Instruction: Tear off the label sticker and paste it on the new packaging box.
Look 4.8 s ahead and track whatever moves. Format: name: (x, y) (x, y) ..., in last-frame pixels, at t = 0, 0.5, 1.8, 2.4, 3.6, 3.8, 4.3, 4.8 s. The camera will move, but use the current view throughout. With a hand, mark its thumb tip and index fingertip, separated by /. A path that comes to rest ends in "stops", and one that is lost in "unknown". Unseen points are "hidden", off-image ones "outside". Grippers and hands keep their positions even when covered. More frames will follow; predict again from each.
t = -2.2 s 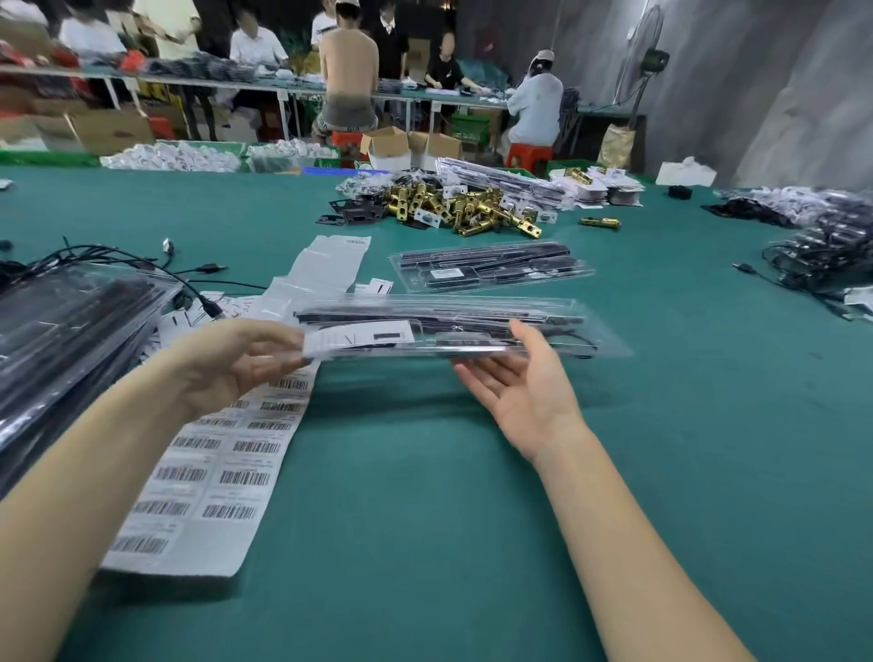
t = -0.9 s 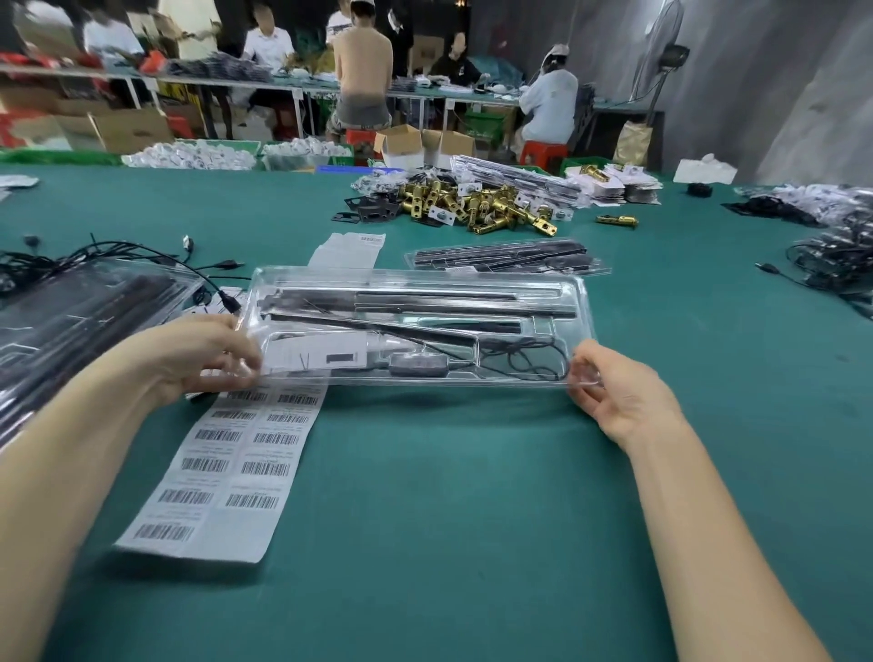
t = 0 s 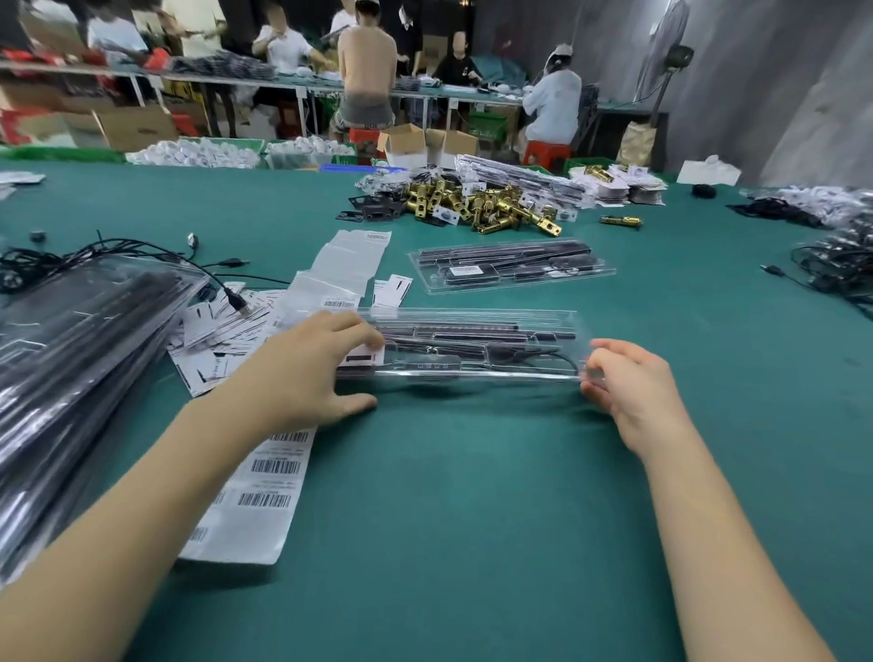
clear plastic packaging box: (450, 345) (450, 336) (429, 316) (449, 373) (470, 292) (450, 323) (456, 360) (463, 364)
left hand: (376, 399)/(382, 351) (354, 369)/(372, 334) (306, 244)/(288, 245) (289, 273)/(291, 305) (421, 346)/(400, 341) (366, 347)/(350, 331) (319, 375)/(312, 359) (331, 378)/(311, 369)
right hand: (593, 364)/(585, 342) (598, 344)/(594, 321) (574, 310)/(594, 303) (608, 308)/(587, 331) (412, 363)/(422, 355) (409, 387)/(397, 396) (411, 401)/(424, 404) (424, 398)/(438, 385)

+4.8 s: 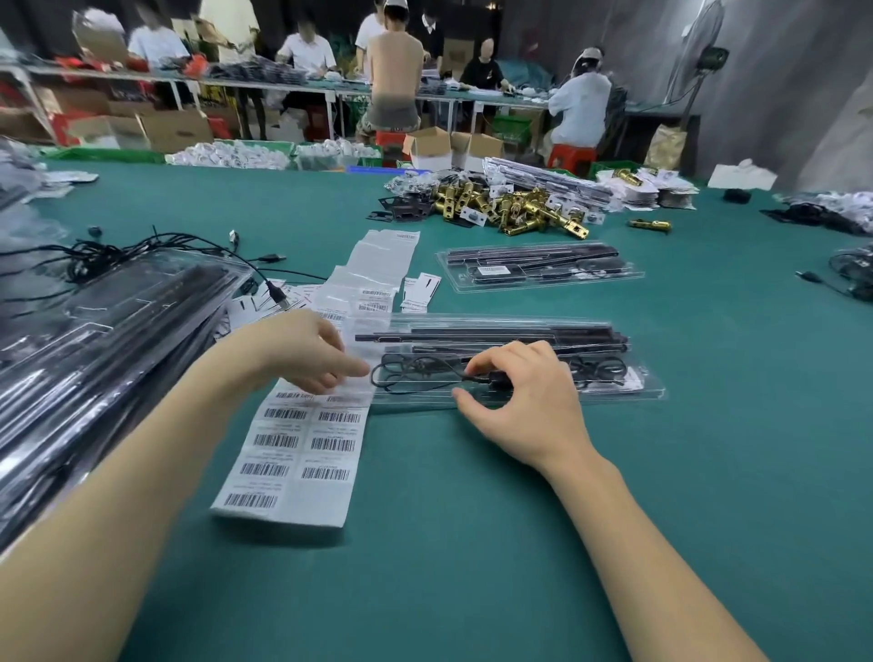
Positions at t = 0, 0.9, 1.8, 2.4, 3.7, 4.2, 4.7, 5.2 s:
clear plastic packaging box: (494, 359) (513, 373) (512, 372) (515, 373) (512, 369) (507, 356) (516, 365) (516, 385)
barcode label sheet: (321, 403) (321, 403) (321, 403) (321, 403) (344, 404) (369, 411) (359, 394) (367, 387)
left hand: (366, 368)/(346, 359) (418, 408)/(415, 364) (415, 399)/(423, 361) (415, 380)/(415, 373) (386, 312)/(349, 319) (380, 338)/(372, 346) (314, 313)/(304, 336) (330, 331)/(303, 324)
right hand: (455, 390)/(468, 379) (446, 397)/(453, 363) (528, 395)/(531, 384) (511, 384)/(504, 367) (505, 413)/(509, 376) (534, 391)/(534, 362) (546, 399)/(533, 373) (520, 433)/(525, 389)

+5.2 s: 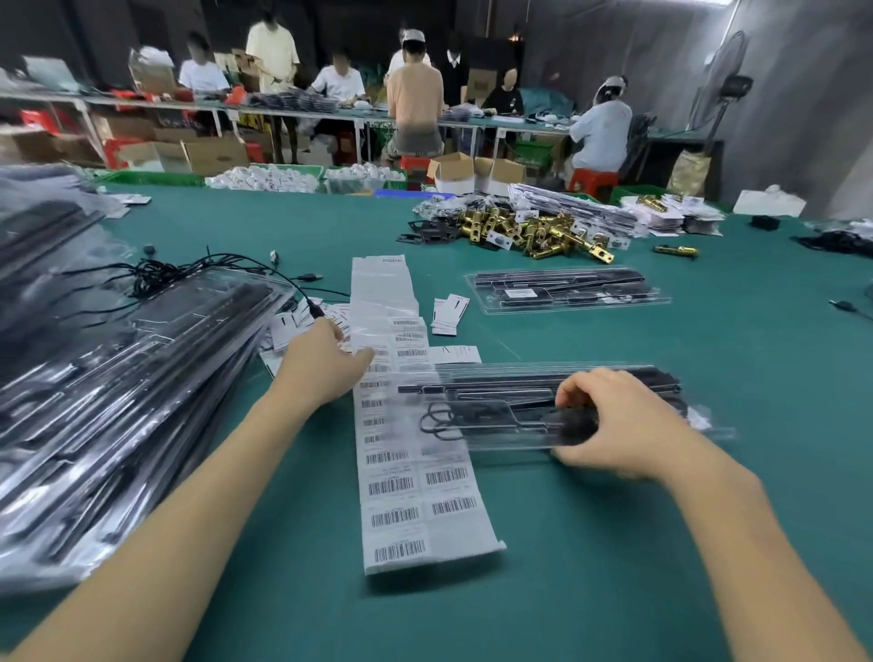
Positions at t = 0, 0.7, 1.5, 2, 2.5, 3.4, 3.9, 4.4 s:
clear plastic packaging box: (546, 405) (553, 417) (553, 417) (553, 417) (553, 417) (551, 422) (562, 408) (574, 411)
barcode label sheet: (400, 403) (405, 419) (407, 424) (405, 426) (402, 427) (409, 449) stops
barcode sticker: hidden (423, 306) (411, 306) (410, 308) (408, 312) (568, 329) (554, 335) (519, 349)
left hand: (366, 347)/(340, 340) (399, 317)/(397, 316) (378, 317)/(396, 310) (378, 318)/(401, 319) (379, 319)/(391, 319) (549, 467)/(560, 427) (538, 453)/(542, 413) (493, 352)/(480, 355)
right hand: (550, 452)/(555, 410) (420, 327)/(424, 329) (430, 318)/(436, 304) (430, 318)/(431, 317) (428, 322)/(426, 321) (559, 344)/(556, 341) (550, 335)/(554, 330) (512, 351)/(516, 348)

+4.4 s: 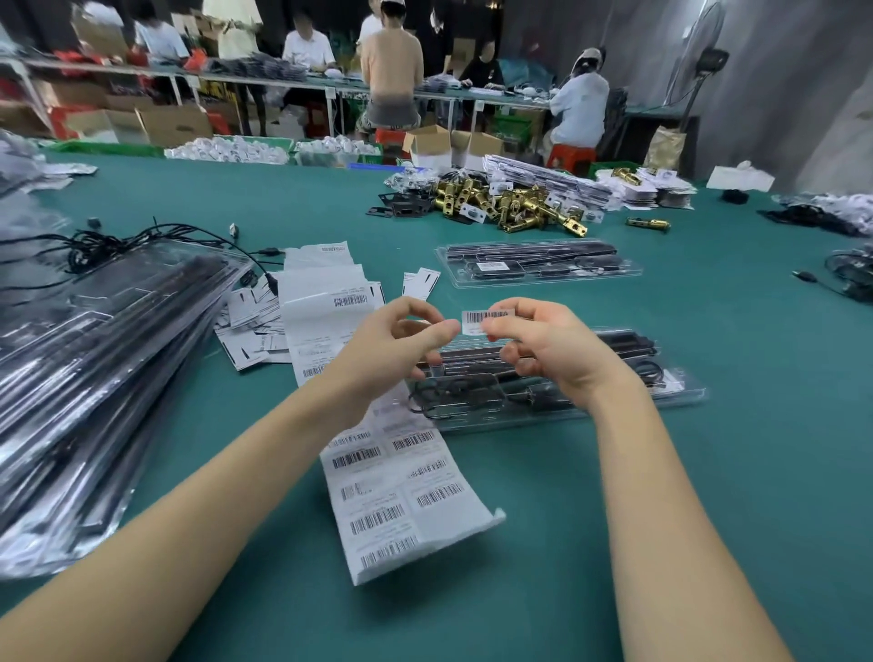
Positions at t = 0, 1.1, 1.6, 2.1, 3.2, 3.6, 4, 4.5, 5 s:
barcode sticker: (486, 321) (454, 346) (443, 380) (448, 385) (448, 393) stops
left hand: (458, 323)/(446, 327) (443, 354)/(434, 355) (431, 370)/(422, 367) (438, 397)/(425, 375) (433, 403)/(422, 375) (433, 403)/(422, 376) (439, 402)/(449, 396) (438, 382)/(401, 365) (405, 332)/(373, 364)
right hand: (478, 322)/(483, 319) (465, 340)/(473, 340) (455, 376)/(461, 376) (455, 380)/(461, 380) (466, 392)/(476, 396) (470, 392)/(480, 397) (460, 397)/(452, 388) (473, 419)/(491, 403) (489, 415)/(507, 429)

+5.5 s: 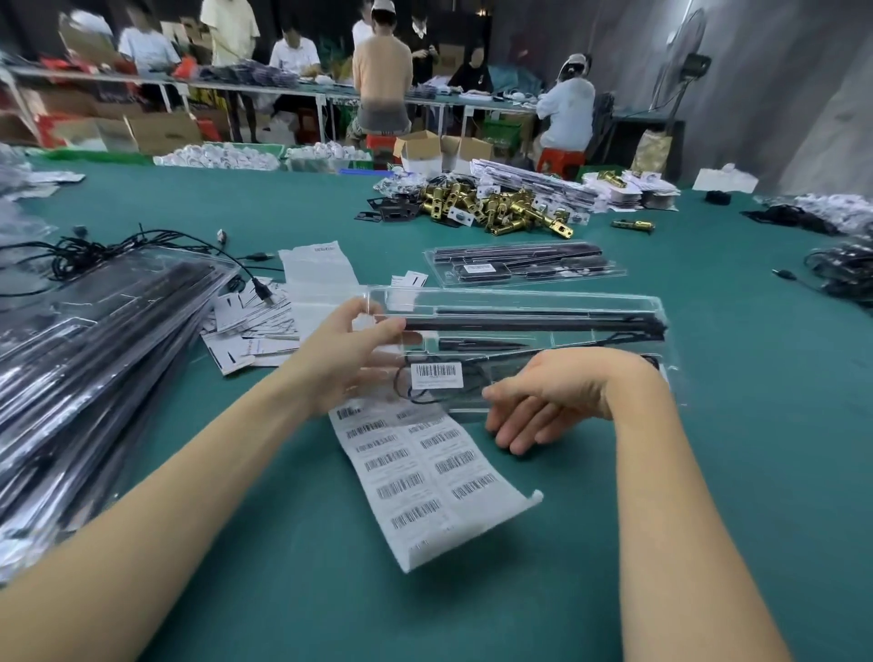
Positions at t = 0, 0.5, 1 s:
clear plastic packaging box: (518, 351) (485, 302) (536, 264)
barcode sticker: (436, 375) (448, 327) (484, 280)
left hand: (406, 319)/(392, 322) (394, 296)/(392, 296) (396, 325)/(387, 330)
right hand: (477, 392)/(490, 430) (508, 320)/(488, 343) (523, 304)/(523, 294)

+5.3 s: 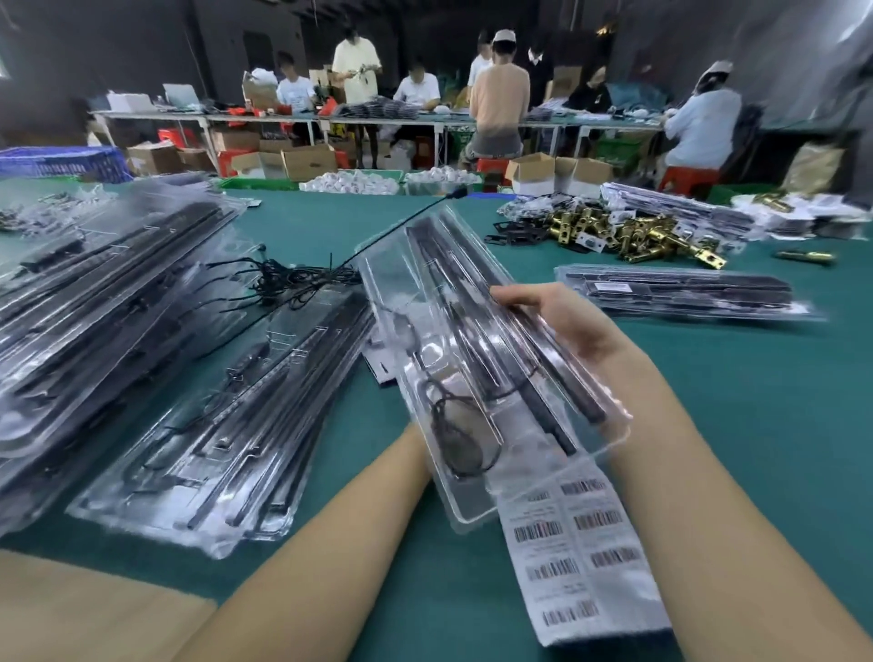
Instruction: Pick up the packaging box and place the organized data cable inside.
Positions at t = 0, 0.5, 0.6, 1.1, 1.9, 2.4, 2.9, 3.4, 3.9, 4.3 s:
clear plastic packaging box: (484, 362) (516, 370) (460, 336) (484, 215) (599, 393) (605, 371) (608, 378) (639, 381) (714, 412) (714, 413)
black data cable: (362, 255) (374, 276) (356, 270) (349, 215) (486, 309) (484, 336) (488, 348) (476, 329) (493, 385) (501, 363)
right hand: (492, 292)/(472, 294) (525, 309)/(498, 316) (479, 295)/(453, 305) (521, 184)/(492, 190) (627, 332)/(603, 325) (604, 440)/(590, 327) (610, 445)/(597, 333) (673, 418)/(614, 368) (670, 445)/(657, 407) (644, 432)/(657, 410)

